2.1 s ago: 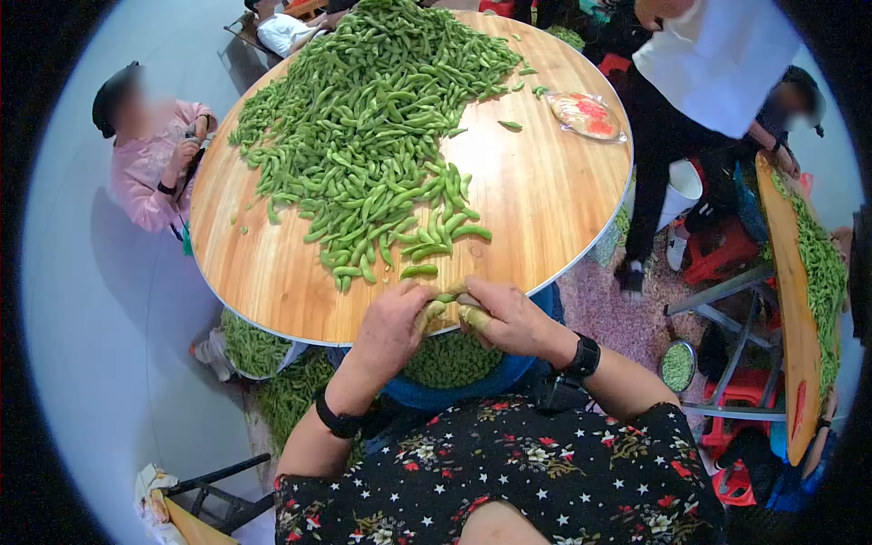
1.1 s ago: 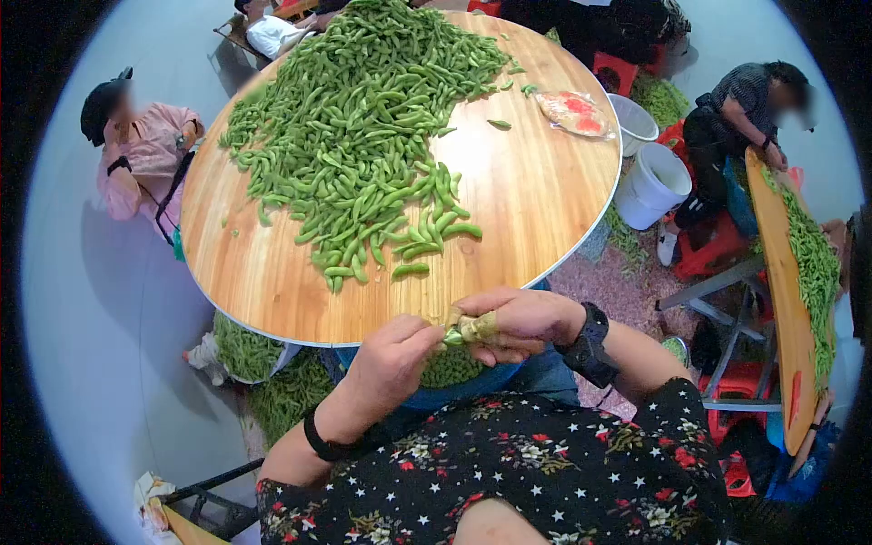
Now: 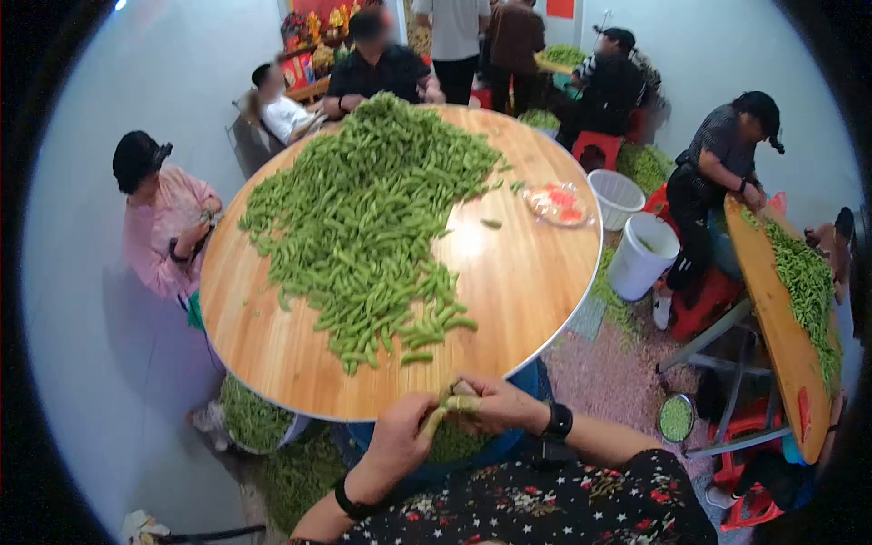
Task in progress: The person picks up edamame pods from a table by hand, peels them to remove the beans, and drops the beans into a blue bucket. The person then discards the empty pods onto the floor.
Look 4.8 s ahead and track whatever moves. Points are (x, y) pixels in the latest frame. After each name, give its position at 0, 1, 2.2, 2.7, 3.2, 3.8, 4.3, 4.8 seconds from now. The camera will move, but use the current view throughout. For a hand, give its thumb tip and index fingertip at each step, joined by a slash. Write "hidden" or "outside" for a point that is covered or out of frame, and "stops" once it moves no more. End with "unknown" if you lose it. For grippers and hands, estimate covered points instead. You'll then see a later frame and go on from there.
small paring knife: (465, 390) (448, 366) hidden (452, 349) (456, 364) hidden hidden hidden
green edamame pod: hidden hidden (419, 327) (432, 331) (445, 358) (437, 392) (444, 387) (444, 391)
left hand: (441, 415)/(433, 405) (389, 340)/(388, 326) (418, 346)/(418, 329) (419, 348)/(428, 323) (425, 369)/(440, 341) (430, 412)/(429, 395) (436, 399)/(436, 388) (439, 406)/(437, 386)
right hand: (449, 401)/(454, 405) (440, 371)/(435, 366) (430, 327)/(419, 324) (445, 346)/(431, 338) (447, 364)/(435, 359) (443, 396)/(442, 401) (451, 387)/(446, 393) (449, 393)/(447, 401)

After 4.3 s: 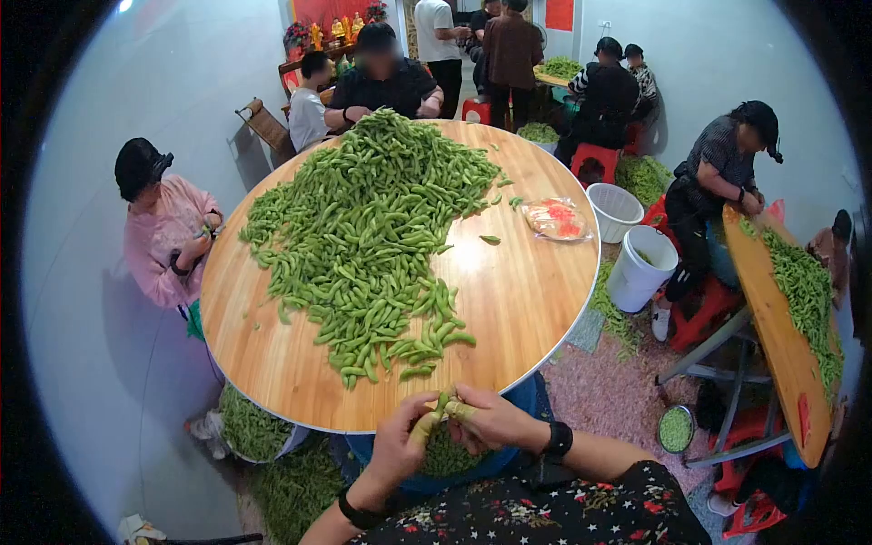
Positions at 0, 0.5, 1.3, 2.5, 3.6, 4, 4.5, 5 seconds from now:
small paring knife: hidden hidden (461, 402) (466, 413) (453, 389) (458, 394) (447, 385) (450, 396)
green edamame pod: hidden hidden hidden hidden hidden hidden (426, 373) (439, 389)
left hand: (434, 414)/(435, 403) (437, 420)/(435, 401) (439, 426)/(441, 413) (438, 424)/(439, 408) (363, 350)/(363, 336) (361, 358)/(367, 343) (423, 386)/(420, 373) (428, 405)/(436, 378)
right hand: (450, 402)/(444, 408) (447, 408)/(446, 415) (447, 417)/(460, 402) (450, 424)/(451, 412) (446, 396)/(441, 396) (452, 398)/(438, 388) (440, 381)/(431, 380) (445, 392)/(439, 392)

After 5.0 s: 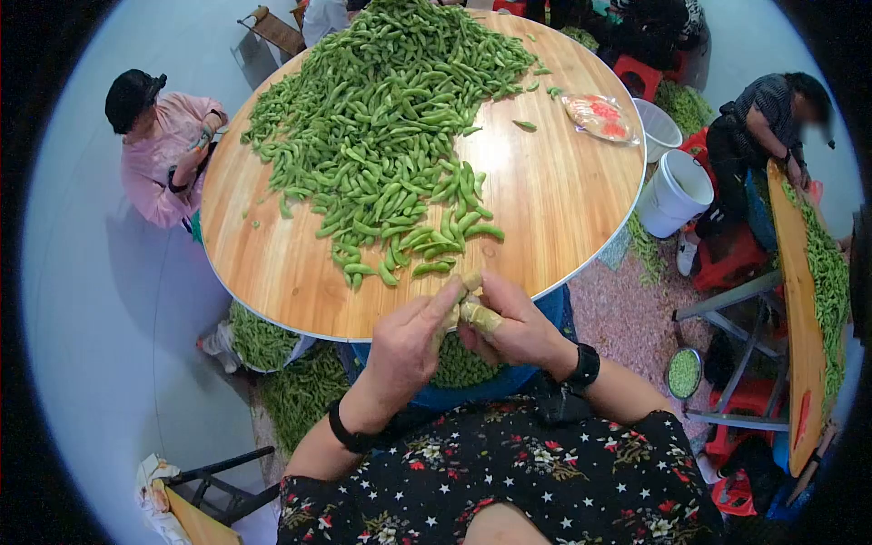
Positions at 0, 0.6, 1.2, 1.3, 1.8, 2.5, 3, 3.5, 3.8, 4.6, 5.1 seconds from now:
small paring knife: (471, 304) (486, 333) (480, 322) (481, 327) (483, 336) (479, 328) (462, 336) (468, 274) (483, 270) (483, 278) (481, 285)
green edamame pod: (459, 293) (443, 313) (453, 338) (454, 342) (457, 344) (466, 344) hidden hidden hidden hidden hidden
green edamame pod: hidden hidden hidden hidden hidden hidden hidden hidden (444, 206) (458, 257) (459, 270)
left hand: (443, 314)/(456, 280) (429, 326)/(436, 308) (459, 360)/(457, 352) (459, 361)/(456, 355) (456, 357)/(457, 363) (452, 359)/(454, 345) (379, 318)/(371, 305) (438, 218)/(431, 214) (440, 215)/(444, 200) (443, 285)/(450, 256) (444, 295)/(456, 252)
right hand: (467, 299)/(459, 297) (466, 319)/(452, 320) (455, 338)/(470, 340) (457, 337)/(458, 331) (460, 349)/(459, 340) (463, 342)/(459, 333) (456, 344)/(451, 339) (462, 280)/(452, 265) (482, 273)/(471, 268) (475, 277)/(464, 273) (473, 284)/(459, 276)

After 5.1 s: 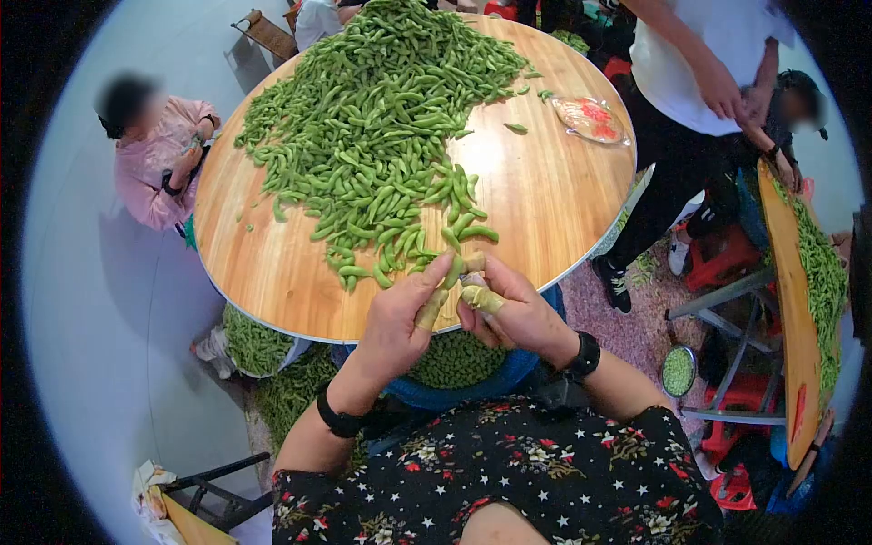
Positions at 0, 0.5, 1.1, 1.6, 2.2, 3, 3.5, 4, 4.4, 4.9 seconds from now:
small paring knife: (476, 285) (479, 324) (470, 323) (481, 308) (476, 302) (479, 311) (491, 312) (491, 323) (517, 316) (504, 312)
green edamame pod: (454, 270) (459, 308) (450, 317) (453, 316) (456, 303) (460, 312) (453, 335) (454, 329) (388, 384) hidden
left hand: (439, 295)/(451, 252) (442, 324)/(454, 294) (437, 334)/(441, 324) (443, 339)/(447, 317) (436, 333)/(447, 298) (439, 327)/(452, 314) (449, 344)/(452, 324) (451, 346)/(452, 336) (390, 405)/(384, 386) (455, 241)/(442, 229)
right hand: (468, 283)/(453, 276) (467, 315)/(449, 314) (463, 331)/(463, 323) (462, 319)/(464, 324) (458, 315)/(457, 319) (464, 327)/(466, 321) (469, 330)/(468, 319) (467, 337)/(457, 316) (488, 348)/(487, 352) (672, 544)/outside

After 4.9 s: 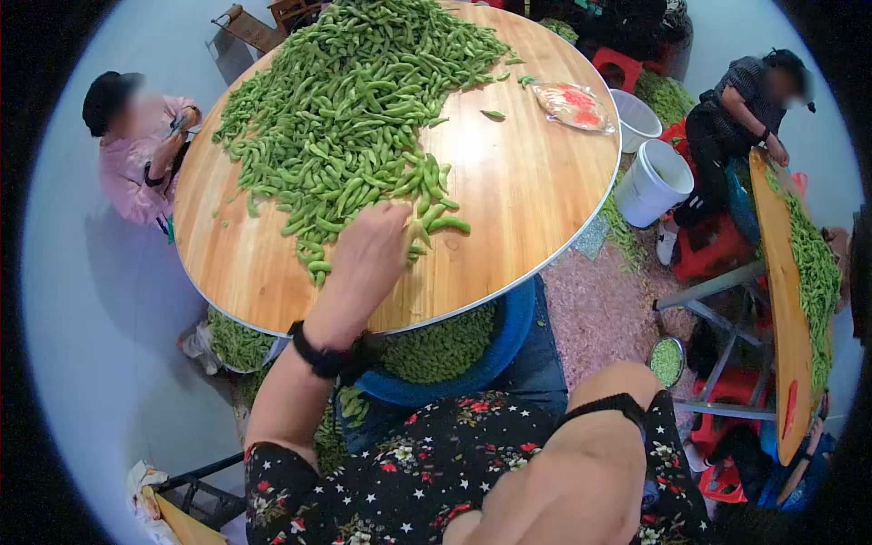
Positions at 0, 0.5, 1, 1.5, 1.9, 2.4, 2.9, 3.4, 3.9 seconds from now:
small paring knife: (466, 311) (456, 307) (447, 303) (452, 325) (443, 319) (432, 342) (435, 319) (438, 294) (441, 266)
green edamame pod: hidden hidden (417, 298) (432, 339) (423, 332) (413, 362) hidden hidden hidden
left hand: (421, 234)/(407, 221) (406, 231)/(407, 222) (408, 311)/(404, 298) (417, 352)/(417, 339) (407, 352)/(413, 335) (408, 371)/(407, 363) (363, 396)/(353, 383) (357, 203)/(355, 195) (385, 223)/(381, 202)
right hand: outside (435, 353)/(422, 338) (442, 312)/(429, 292) (445, 339)/(443, 334) (431, 328)/(422, 322) (420, 358)/(414, 345) (434, 353)/(426, 343) (468, 335)/(456, 325) (438, 271)/(424, 276)

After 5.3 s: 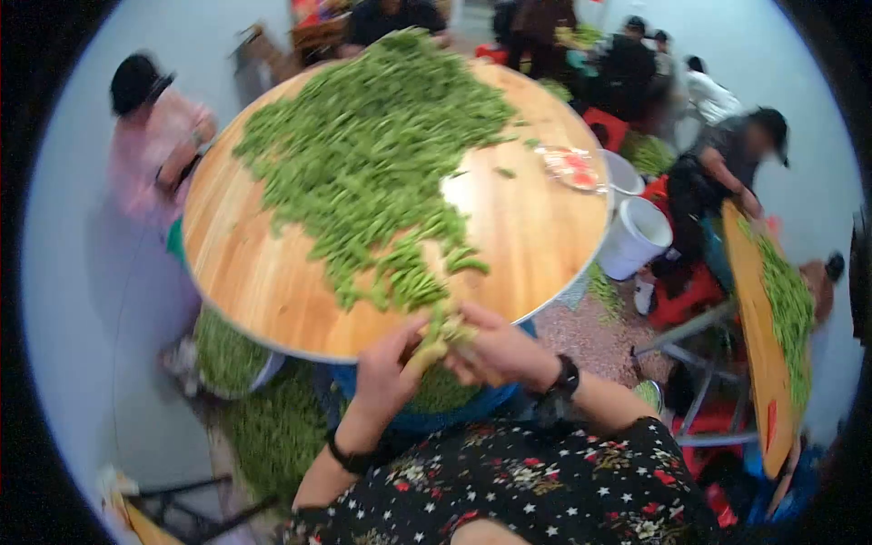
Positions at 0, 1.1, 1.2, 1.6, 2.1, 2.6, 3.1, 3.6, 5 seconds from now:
small paring knife: hidden (475, 324) (481, 326) (471, 339) (474, 345) (477, 351) (474, 351) (480, 352) (462, 315)
green edamame pod: (435, 324) (451, 334) (461, 339) (455, 349) (457, 369) (451, 351) (455, 353) (461, 351) hidden
left hand: (436, 346)/(429, 315) (444, 349)/(435, 336) (451, 352)/(444, 346) (446, 360)/(442, 353) (460, 381)/(458, 368) (431, 366)/(433, 363) (449, 388)/(445, 385) (454, 372)/(447, 375) (436, 324)/(440, 300)
right hand: (445, 322)/(431, 326) (457, 338)/(460, 328) (463, 346)/(467, 342) (454, 358)/(465, 344) (463, 365)/(456, 354) (462, 365)/(449, 368) (459, 353)/(455, 367) (463, 374)/(461, 368) (459, 314)/(444, 315)

